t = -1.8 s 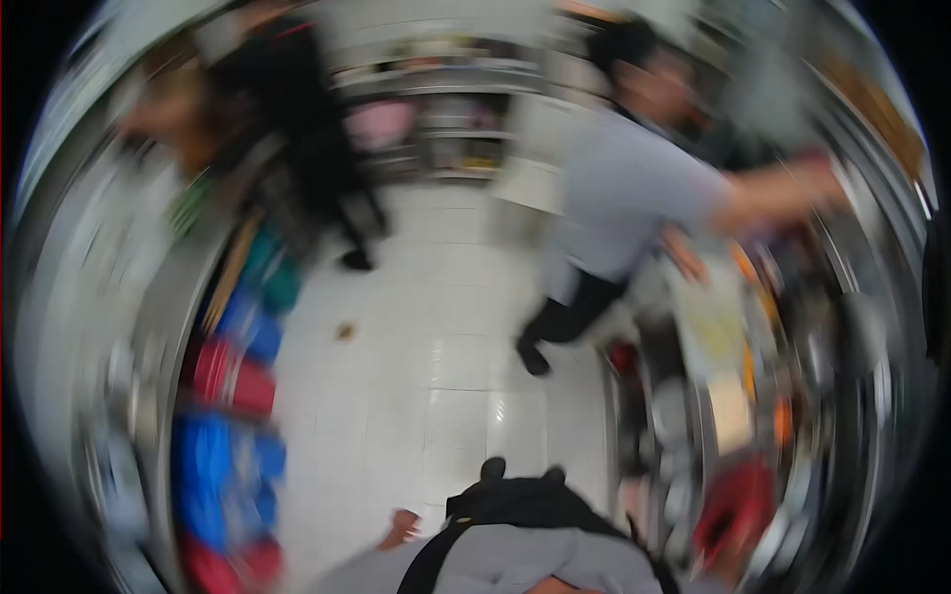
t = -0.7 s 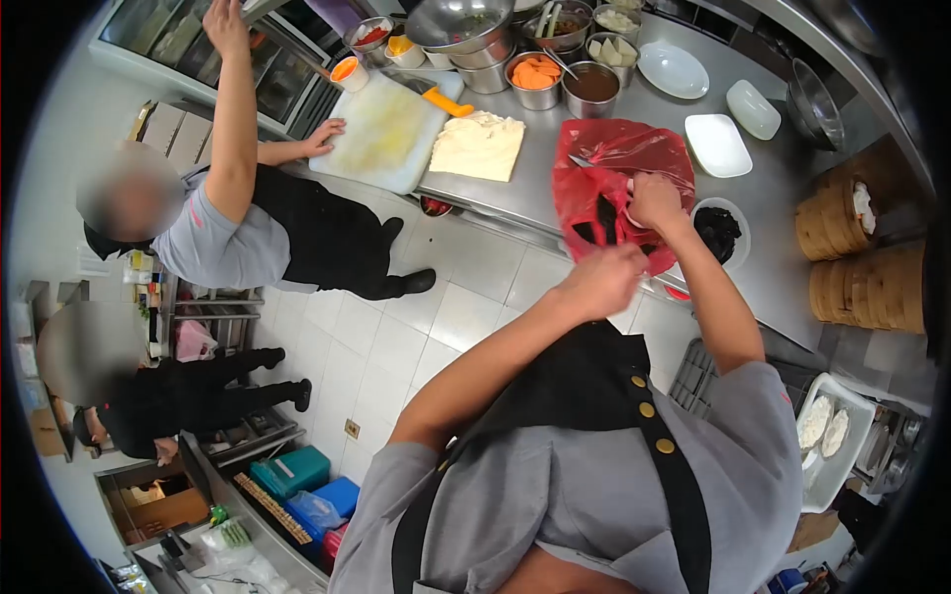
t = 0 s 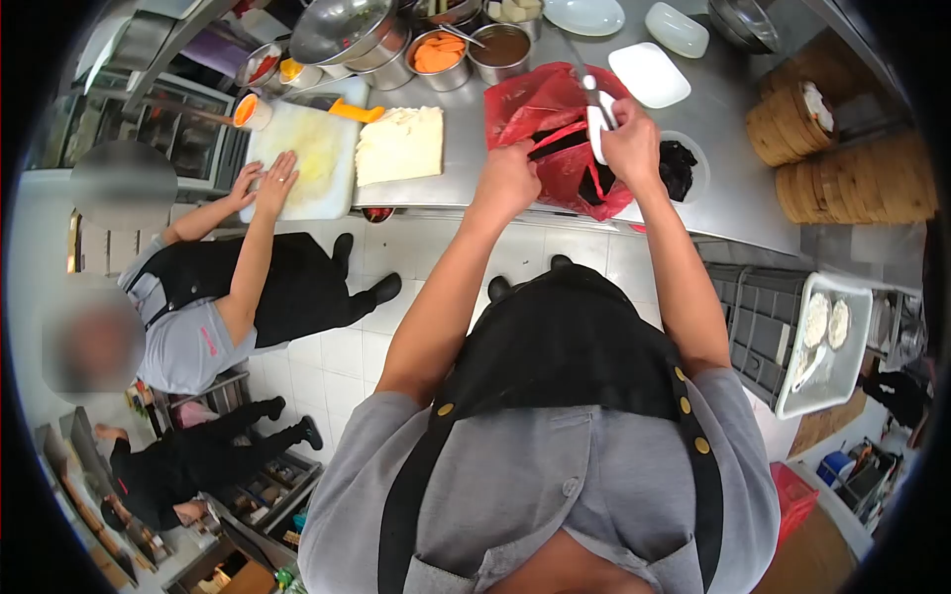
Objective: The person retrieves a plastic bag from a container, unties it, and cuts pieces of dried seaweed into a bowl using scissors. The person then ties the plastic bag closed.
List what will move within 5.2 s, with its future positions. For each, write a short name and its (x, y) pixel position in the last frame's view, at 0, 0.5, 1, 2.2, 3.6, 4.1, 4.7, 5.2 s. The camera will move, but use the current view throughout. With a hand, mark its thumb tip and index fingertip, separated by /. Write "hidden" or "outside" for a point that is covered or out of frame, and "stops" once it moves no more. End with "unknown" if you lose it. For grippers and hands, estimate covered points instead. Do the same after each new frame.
red plastic bag: (556, 131) (552, 127) (578, 125) (571, 131) (576, 133) (574, 132) (557, 129) (560, 130)
white-handled scissors: (593, 104) (623, 104) (573, 167) (588, 245) (551, 218) (549, 198) (553, 201) (542, 186)
large dried seaweed sheet: (572, 156) (572, 156) (572, 156) (574, 168) (575, 176) (573, 174) (547, 176) (543, 167)
left hand: (529, 162)/(529, 144) (571, 177)/(588, 167) (503, 152)/(497, 135) (522, 141)/(510, 140) (516, 140)/(516, 125) (522, 145)/(521, 134) (505, 137)/(507, 131) (504, 128)/(501, 132)
right hand: (592, 123)/(609, 119) (617, 133)/(631, 128) (564, 197)/(580, 182) (585, 260)/(593, 270) (554, 211)/(536, 247) (542, 196)/(534, 229) (552, 199)/(543, 229) (535, 176)/(538, 214)

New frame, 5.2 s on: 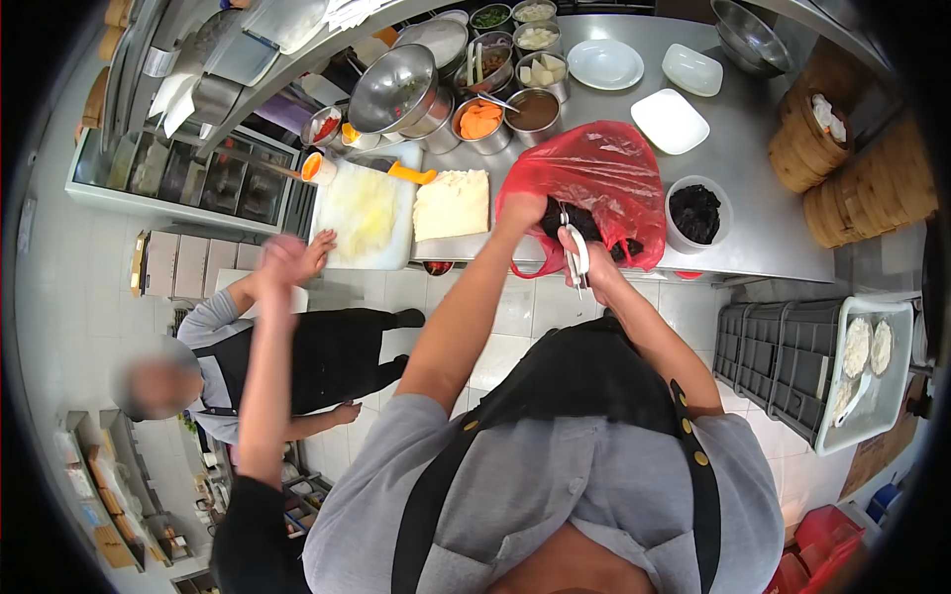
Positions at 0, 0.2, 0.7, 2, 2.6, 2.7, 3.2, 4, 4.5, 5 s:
white-handled scissors: (571, 241) (578, 244) (570, 242) (561, 247) (552, 232) (556, 235) (634, 244) (685, 314) (690, 279) (697, 262)
large dried seaweed sheet: (569, 223) (562, 216) (571, 224) (572, 217) (572, 223) (571, 223) (590, 224) (574, 225) stops
dried seaweed strip: hidden hidden hidden hidden hidden hidden hidden (584, 286) (678, 177) (673, 179)
left hand: (540, 188)/(539, 191) (539, 172)/(533, 179) (541, 199)/(544, 201) (524, 202)/(532, 210) (523, 202)/(530, 205) (521, 203)/(526, 204) (526, 201)/(540, 205) (593, 252)/(591, 236) (691, 178)/(680, 169) (690, 188)/(681, 178)
right hand: (563, 232)/(569, 265) (572, 238)/(576, 271) (559, 234)/(568, 263) (544, 235)/(561, 258) (536, 229)/(553, 243) (536, 234)/(552, 243) (621, 244)/(626, 259) (683, 321)/(671, 327) (683, 293)/(671, 296) (694, 264)/(676, 278)

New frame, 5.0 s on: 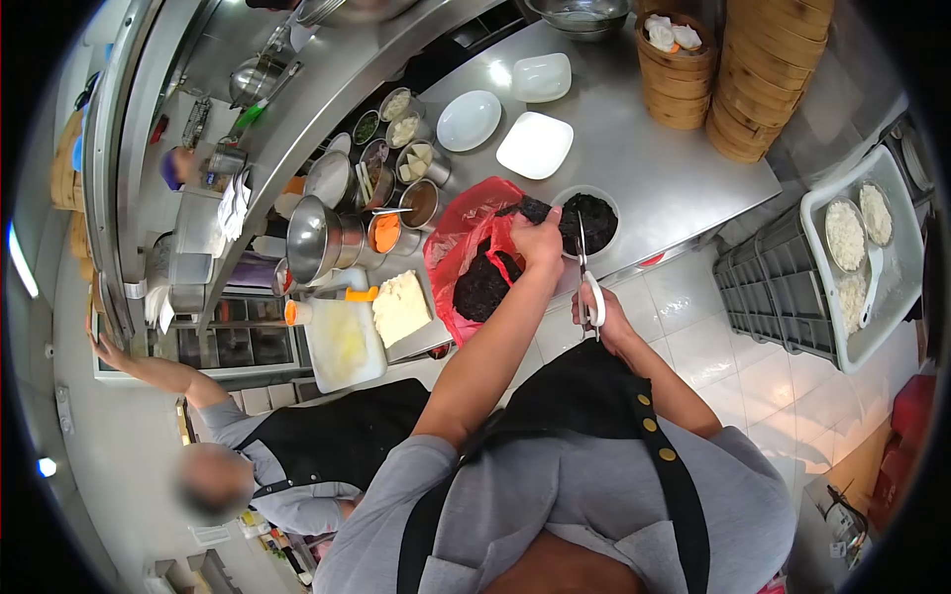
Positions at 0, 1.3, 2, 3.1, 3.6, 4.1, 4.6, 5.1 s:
white-handled scissors: (587, 276) (585, 292) (574, 276) (578, 183) (600, 164) (625, 175) (617, 243) (537, 314)
dried seaweed strip: (535, 211) (552, 206) (540, 221) (571, 238) hidden hidden hidden hidden
left hand: (555, 209)/(543, 206) (549, 198)/(550, 200) (557, 221)/(556, 228) (558, 251)/(558, 249) (572, 243)/(561, 251) (580, 229)/(583, 207) (481, 285)/(483, 273) (472, 294)/(466, 295)
right hand: (580, 283)/(576, 300) (576, 307)/(578, 316) (562, 282)/(566, 301) (567, 213)/(577, 211) (589, 200)/(600, 194) (631, 201)/(638, 198) (605, 268)/(622, 270) (536, 325)/(550, 331)

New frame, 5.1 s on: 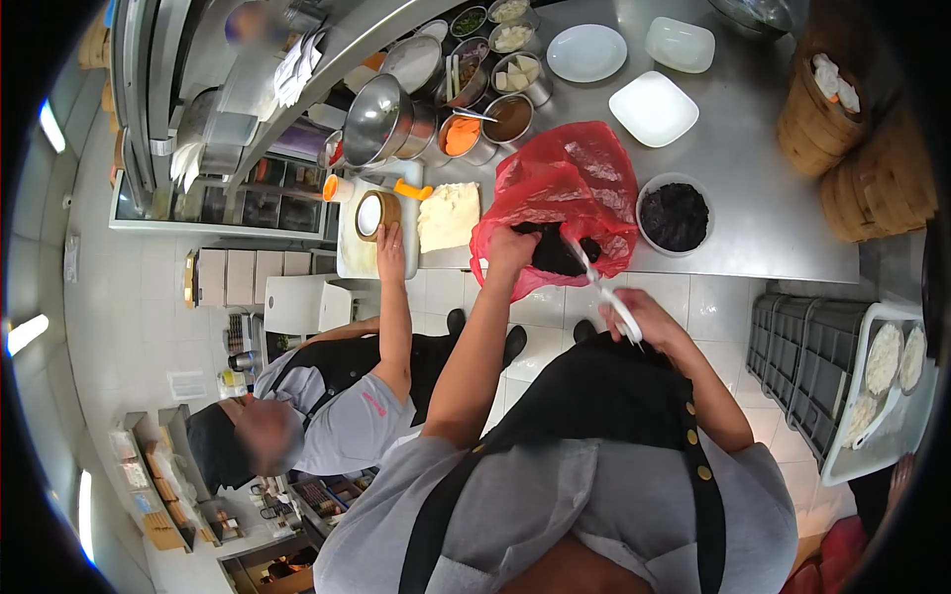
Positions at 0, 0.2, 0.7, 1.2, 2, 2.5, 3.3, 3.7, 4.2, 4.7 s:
white-handled scissors: (603, 290) (611, 265) (574, 317) (562, 308) (557, 281) (555, 272) (561, 272) (562, 268) (564, 263) (642, 322)
left hand: (537, 235)/(530, 234) (542, 229)/(534, 224) (542, 244)/(539, 219) (541, 250)/(527, 229) (528, 211)/(530, 220) (524, 203)/(529, 198) (526, 199)/(526, 187) (521, 195)/(524, 192) (535, 259)/(532, 239) (611, 199)/(597, 184)
right hand: (598, 303)/(607, 311) (606, 290)/(611, 297) (566, 323)/(569, 340) (553, 309)/(561, 332) (547, 283)/(552, 308) (545, 269)/(550, 295) (549, 266)/(556, 293) (549, 260)/(560, 290) (550, 248)/(556, 272) (630, 337)/(628, 338)

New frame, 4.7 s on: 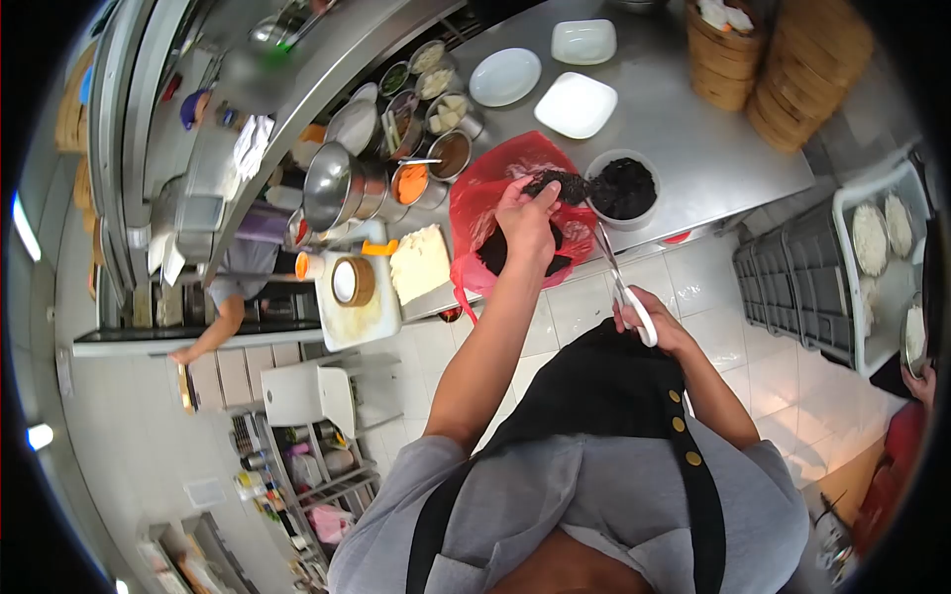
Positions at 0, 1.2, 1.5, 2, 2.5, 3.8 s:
white-handled scissors: (623, 290) (638, 250) (641, 288) (536, 274) (531, 270) (522, 277)
dried seaweed strip: (565, 187) (616, 184) hidden hidden hidden hidden
left hand: (555, 185)/(539, 177) (619, 181)/(600, 171) (540, 237)/(537, 225) (484, 220)/(486, 221) (471, 218)/(475, 215) (468, 240)/(477, 246)
right hand: (616, 306)/(615, 310) (627, 250)/(624, 272) (630, 294)/(637, 310) (527, 276)/(546, 303) (522, 271)/(538, 294) (511, 282)/(535, 298)

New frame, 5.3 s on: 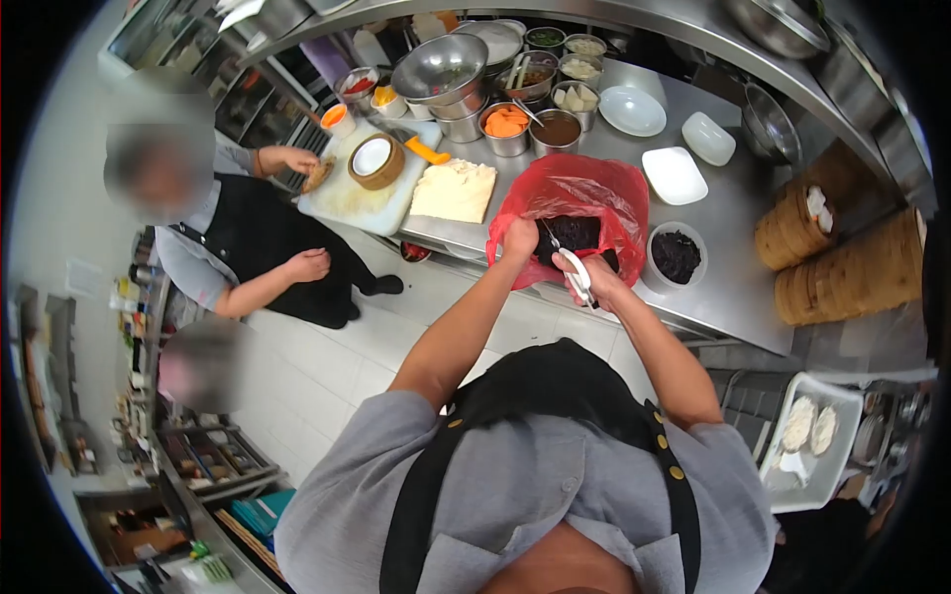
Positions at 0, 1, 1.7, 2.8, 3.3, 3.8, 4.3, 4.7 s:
white-handled scissors: (568, 263) (561, 253) (567, 273) (661, 328) (668, 288) (658, 303) (659, 286) (691, 318)
large dried seaweed sheet: (568, 238) (584, 245) (665, 283) stops
dried seaweed strip: hidden hidden (503, 251) (666, 225) (667, 228) (658, 224) (665, 234) (681, 251)
left hand: (526, 215)/(529, 225) (522, 207)/(530, 207) (506, 220)/(518, 224) (659, 208)/(653, 208) (672, 220)/(654, 213) (658, 217)/(647, 214) (668, 236)/(663, 241) (680, 245)/(672, 243)
right hand: (554, 257)/(569, 282) (544, 247)/(555, 268) (557, 264)/(565, 295) (657, 334)/(643, 342) (663, 287)/(643, 302) (650, 301)/(633, 317) (650, 286)/(636, 304) (690, 319)/(669, 331)

